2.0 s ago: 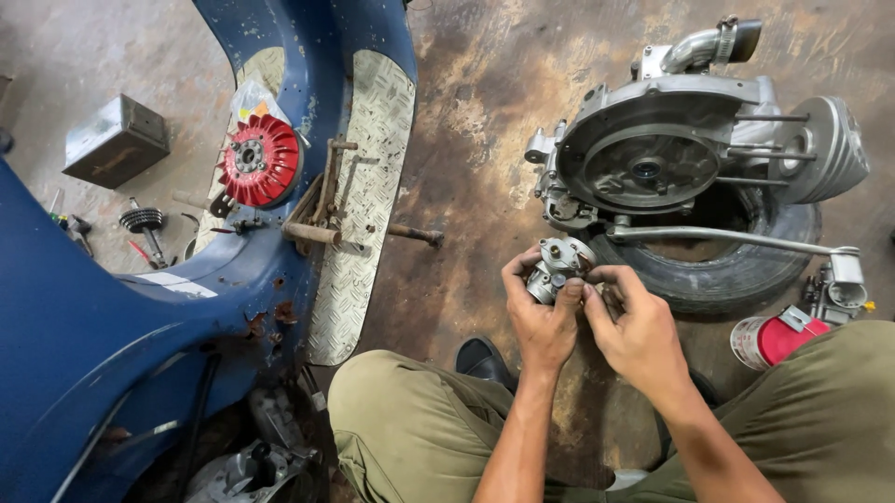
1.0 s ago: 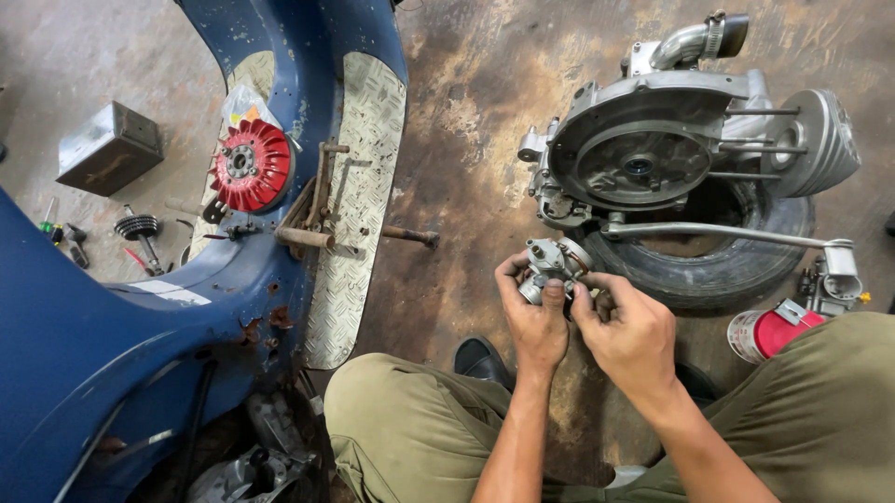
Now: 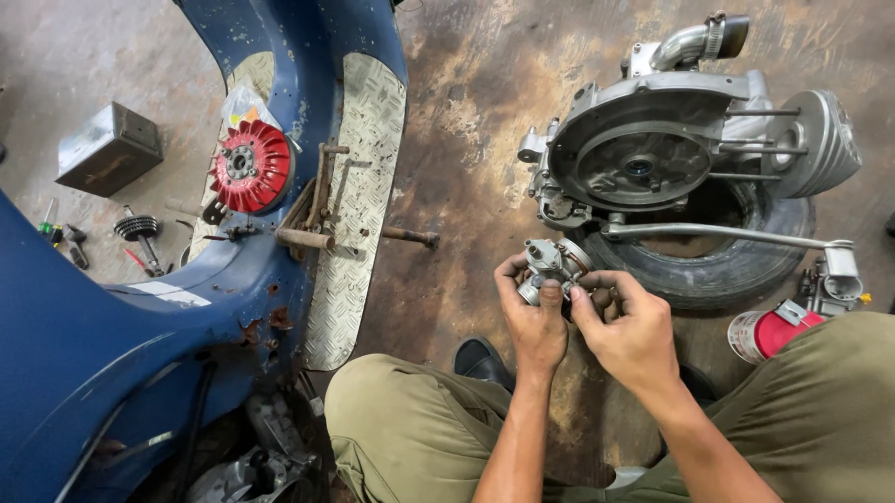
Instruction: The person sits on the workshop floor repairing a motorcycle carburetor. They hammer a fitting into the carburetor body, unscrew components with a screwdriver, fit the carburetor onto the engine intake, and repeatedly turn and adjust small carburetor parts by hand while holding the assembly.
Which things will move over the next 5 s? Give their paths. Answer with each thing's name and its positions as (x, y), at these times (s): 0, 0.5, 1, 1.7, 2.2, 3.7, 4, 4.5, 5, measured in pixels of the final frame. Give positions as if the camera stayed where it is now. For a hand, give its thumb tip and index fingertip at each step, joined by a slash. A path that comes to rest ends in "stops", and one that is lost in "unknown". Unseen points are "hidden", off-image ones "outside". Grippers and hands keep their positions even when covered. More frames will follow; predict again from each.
silver carburetor: (551, 271) (542, 275) (554, 275) (542, 282) (551, 285) (563, 308) (504, 294) (391, 341) (359, 368)
yellow-handled screwdriver: hidden hidden (640, 319) (628, 309) (625, 309) (613, 346) (587, 338) (466, 321) (450, 311)
left hand: (562, 286)/(533, 260) (510, 264)/(520, 247) (517, 271)/(529, 255) (513, 271)/(513, 254) (515, 263)/(524, 247) (533, 284)/(560, 258) (473, 286)/(478, 260) (350, 353)/(368, 343) (313, 388)/(341, 375)
right hand: (579, 294)/(582, 288) (585, 293)/(590, 289) (592, 305)/(601, 291) (582, 302)/(593, 284) (584, 298)/(592, 283) (589, 262)/(586, 260) (563, 267)/(569, 260) (413, 272)/(407, 263) (388, 276)/(388, 265)

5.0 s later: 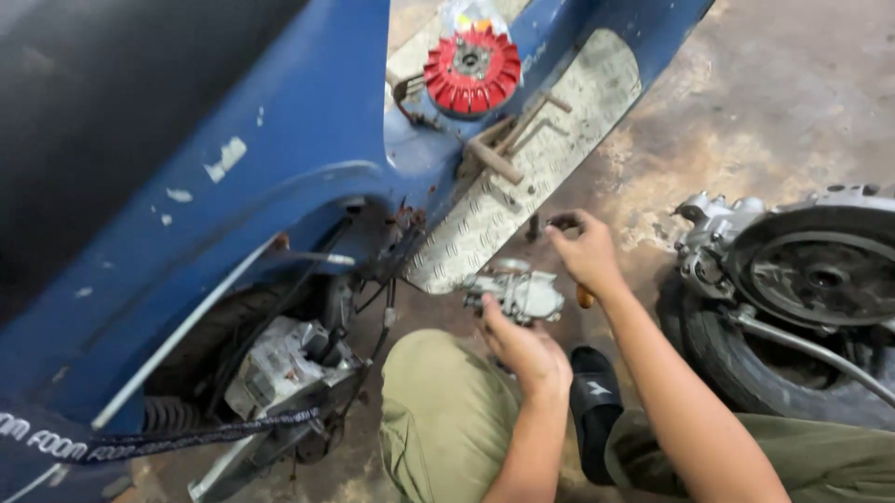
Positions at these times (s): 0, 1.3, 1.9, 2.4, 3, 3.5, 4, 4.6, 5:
silver carburetor: (516, 292) (601, 269) (596, 256) (583, 264) (592, 270) (596, 277) (602, 283) stops
yellow-handled screwdriver: (585, 296) (665, 318) (675, 332) (693, 301) (711, 305) (689, 314) (698, 305) stops
left hand: (480, 282)/(477, 288) (596, 253)/(565, 232) (592, 264)/(587, 246) (571, 251)/(574, 248) (588, 259)/(586, 252) (597, 267)/(588, 259) (601, 275)/(596, 267) stops
right hand: (549, 233)/(553, 224) (694, 241)/(670, 253) (689, 320)/(663, 302) (695, 333)/(727, 289) (709, 323)/(761, 304) (693, 329)/(715, 305) (690, 325)/(730, 306) (719, 323)/(746, 292) (719, 327)/(740, 291)

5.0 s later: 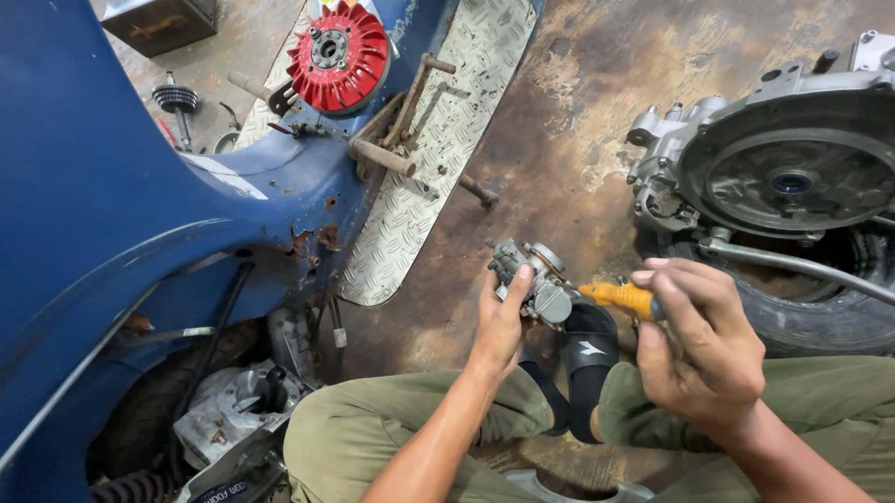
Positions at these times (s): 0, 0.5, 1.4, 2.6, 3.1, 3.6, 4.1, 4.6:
right hand: (649, 321)/(651, 280) (632, 319)/(644, 295) (617, 327)/(634, 310) (620, 325)/(637, 305) (611, 331)/(634, 302) (614, 333)/(639, 288) (642, 328)/(651, 280) (652, 322)/(659, 280)

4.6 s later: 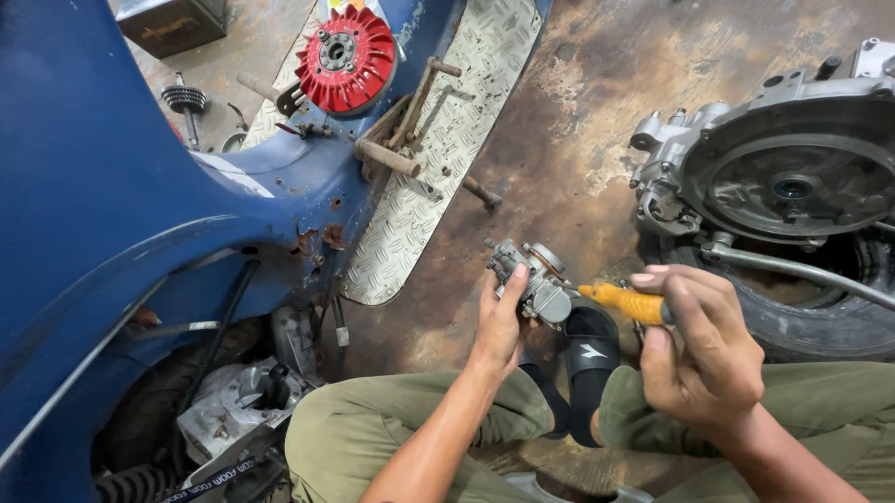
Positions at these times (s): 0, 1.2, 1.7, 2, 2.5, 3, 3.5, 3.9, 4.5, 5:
silver carburetor: (533, 282) (528, 272) (556, 299) (558, 300) (564, 304) (563, 306) (564, 305) (562, 304) (557, 301) (551, 295)
yellow-handled screwdriver: (620, 299) (646, 317) (639, 303) (639, 302) (646, 308) stops
left hand: (519, 273)/(525, 261) (522, 285)/(516, 258) (594, 327)/(535, 275) (596, 327)/(539, 276) (602, 332)/(546, 282) (600, 332)/(549, 283) (598, 332)/(551, 284) (597, 332)/(552, 282) (587, 328)/(543, 273) (584, 325)/(537, 268)
right hand: (656, 324)/(665, 282) (662, 289)/(638, 283) (599, 298)/(600, 281) (602, 297)/(602, 283) (611, 298)/(605, 287) (610, 299)/(605, 288) (610, 305)/(608, 283) (611, 301)/(608, 286) (606, 307)/(601, 295) (608, 308)/(604, 295)

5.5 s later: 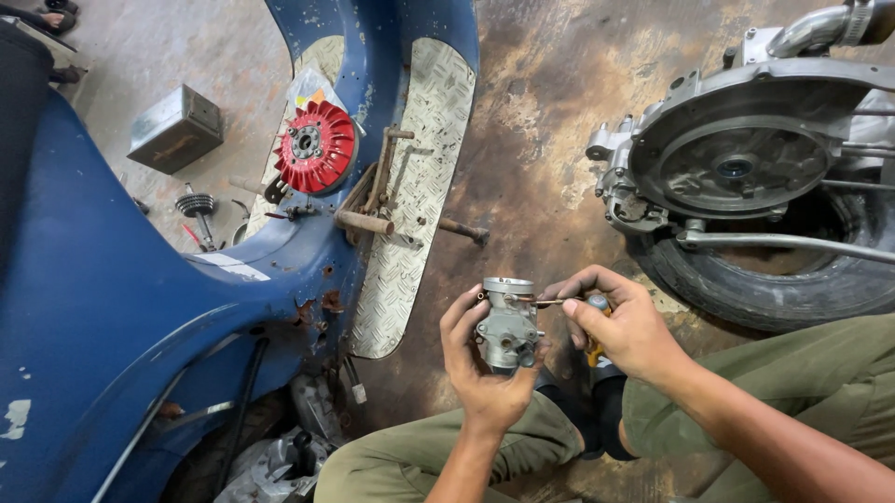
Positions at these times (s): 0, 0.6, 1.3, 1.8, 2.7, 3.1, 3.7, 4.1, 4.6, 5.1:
silver carburetor: (508, 327) (503, 328) (505, 325) (487, 315) (486, 307) stops
small brass adjusting screw: (550, 302) (549, 302) (549, 305) (564, 288) (566, 295) (566, 290) (564, 285) (566, 282) stops
left hand: (545, 344)/(486, 305) (541, 347)/(482, 307) (543, 344)/(482, 303) (524, 337)/(464, 289) (514, 332)/(467, 289) stops
right hand: (572, 311)/(570, 304) (572, 309)/(567, 303) (568, 308)/(556, 301) (582, 291)/(563, 289) (579, 306)/(562, 269) (579, 302)/(564, 289) (574, 295)/(561, 291) (575, 284)/(564, 291) (581, 283)/(567, 279) (580, 282)/(573, 279)

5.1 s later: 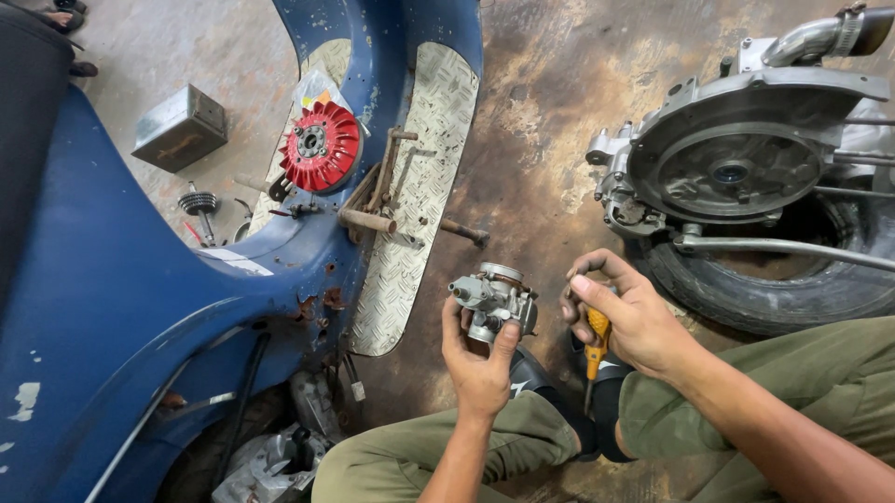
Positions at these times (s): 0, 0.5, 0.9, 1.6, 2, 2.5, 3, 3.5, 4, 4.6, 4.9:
silver carburetor: (494, 302) (489, 300) (473, 305) (473, 300) (469, 311) (435, 356) (447, 358) (448, 356) (472, 328) (469, 337) (469, 339)
yellow-handled screwdriver: (596, 347) (599, 346) (602, 337) (608, 338) (608, 339) (613, 328) (614, 330) (613, 333) (606, 344) (596, 377) (597, 377)
small brass adjusting screw: (573, 282) (575, 284) (574, 281) (575, 281) (574, 283) (576, 287) (575, 288) (575, 290) (562, 337) (553, 376) (553, 376)
left hand: (515, 328)/(475, 289) (474, 323)/(473, 292) (447, 319)/(463, 288) (433, 316)/(456, 281) (459, 331)/(456, 267) (397, 358)/(456, 313) (410, 358)/(462, 320) (412, 355)/(464, 315) (433, 316)/(486, 267) (427, 313)/(501, 283) (428, 319)/(501, 284)
right hand: (581, 282)/(575, 279) (587, 287)/(588, 282) (586, 288)/(581, 277) (585, 288)/(578, 282) (584, 292)/(577, 284) (587, 295)/(580, 285) (586, 296)/(580, 288) (585, 298)/(579, 289) (574, 348)/(568, 330) (560, 381)/(554, 366) (561, 383)/(554, 366)

